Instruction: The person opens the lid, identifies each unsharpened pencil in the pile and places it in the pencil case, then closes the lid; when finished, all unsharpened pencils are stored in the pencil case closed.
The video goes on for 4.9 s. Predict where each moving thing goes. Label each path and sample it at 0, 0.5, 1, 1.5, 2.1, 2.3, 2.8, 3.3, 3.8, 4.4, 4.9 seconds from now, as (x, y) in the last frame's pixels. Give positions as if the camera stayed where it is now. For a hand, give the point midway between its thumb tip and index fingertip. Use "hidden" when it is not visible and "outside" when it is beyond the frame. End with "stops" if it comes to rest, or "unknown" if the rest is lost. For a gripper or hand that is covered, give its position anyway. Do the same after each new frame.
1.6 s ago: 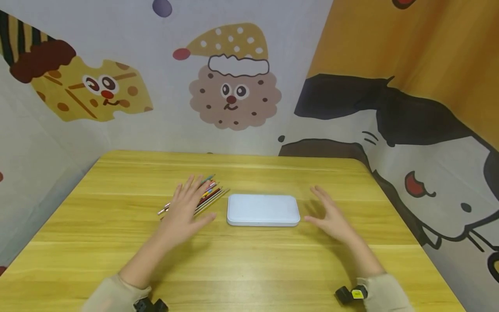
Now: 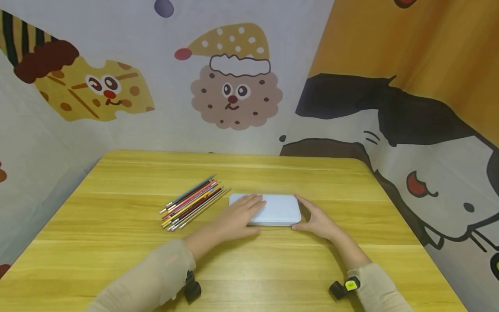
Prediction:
left hand: (265, 217) (268, 217) (271, 214) (277, 216) stops

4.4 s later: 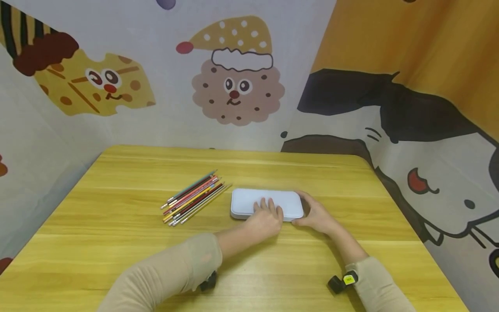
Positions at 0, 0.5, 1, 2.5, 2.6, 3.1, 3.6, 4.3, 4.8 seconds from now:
pale blue pencil case with hinged lid: (267, 205) (266, 204) (267, 204) (268, 203) (268, 203) (268, 202) (268, 199) (267, 194) (266, 192)
left hand: (280, 211) (280, 210) (280, 209) (270, 206) (270, 204) (270, 194) (268, 181) (267, 168) unknown

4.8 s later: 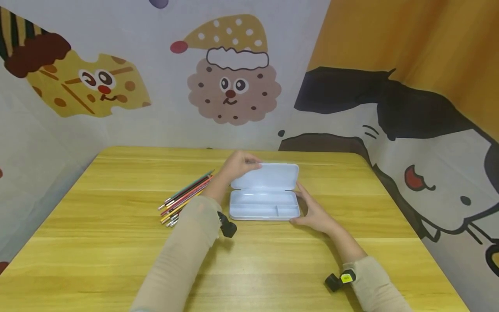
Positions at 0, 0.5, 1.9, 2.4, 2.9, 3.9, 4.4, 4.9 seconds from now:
light gold unsharpened pencil: (204, 204) (204, 204) (204, 204) (204, 204) (204, 204) (204, 211) (200, 201) (204, 190)

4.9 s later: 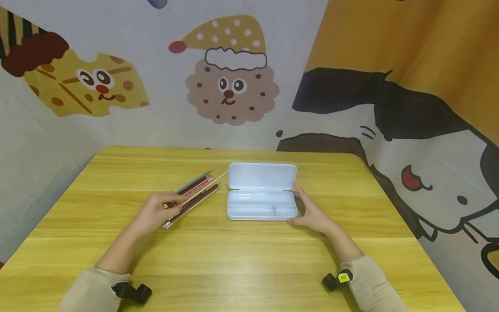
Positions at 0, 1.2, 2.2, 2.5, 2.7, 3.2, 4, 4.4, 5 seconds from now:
light gold unsharpened pencil: (202, 190) (253, 191) (262, 198) (262, 198) (262, 202) stops
left hand: (185, 204) (232, 195) (247, 199) (247, 200) (246, 201) (247, 202) (228, 200) (210, 202) (197, 207)

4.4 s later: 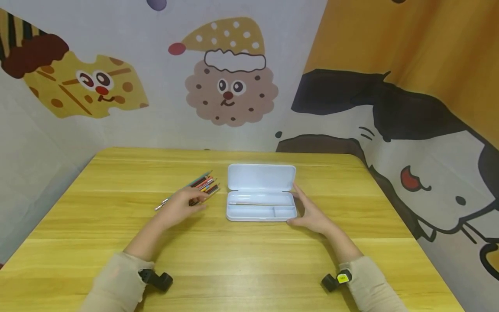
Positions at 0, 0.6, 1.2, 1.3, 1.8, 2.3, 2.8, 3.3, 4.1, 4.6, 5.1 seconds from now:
gold unsharpened pencil: hidden (194, 209) (196, 211) (196, 211) (197, 210) (198, 204) (211, 202) (234, 197) (256, 196) (259, 194) (261, 200)
left hand: (209, 203) (197, 208) (198, 213) (198, 213) (198, 212) (196, 207) (205, 206) (226, 200) (251, 198) (256, 197) (258, 200)

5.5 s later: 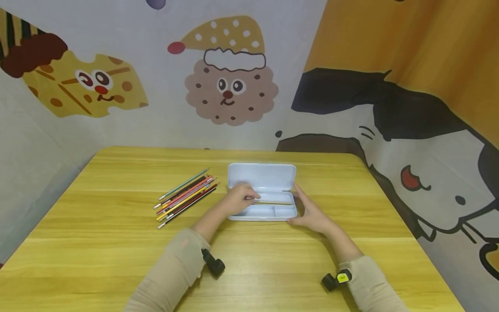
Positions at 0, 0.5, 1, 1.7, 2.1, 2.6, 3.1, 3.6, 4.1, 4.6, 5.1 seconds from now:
dark unsharpened pencil: (189, 207) (189, 207) (189, 207) (189, 207) (190, 206) (192, 207) (193, 207) (201, 200) (216, 197) (239, 194) (252, 192)
left hand: (258, 201) (250, 201) (227, 203) (197, 208) (192, 208) (191, 210) (192, 210) (200, 204) (213, 201) (235, 196) (250, 193)

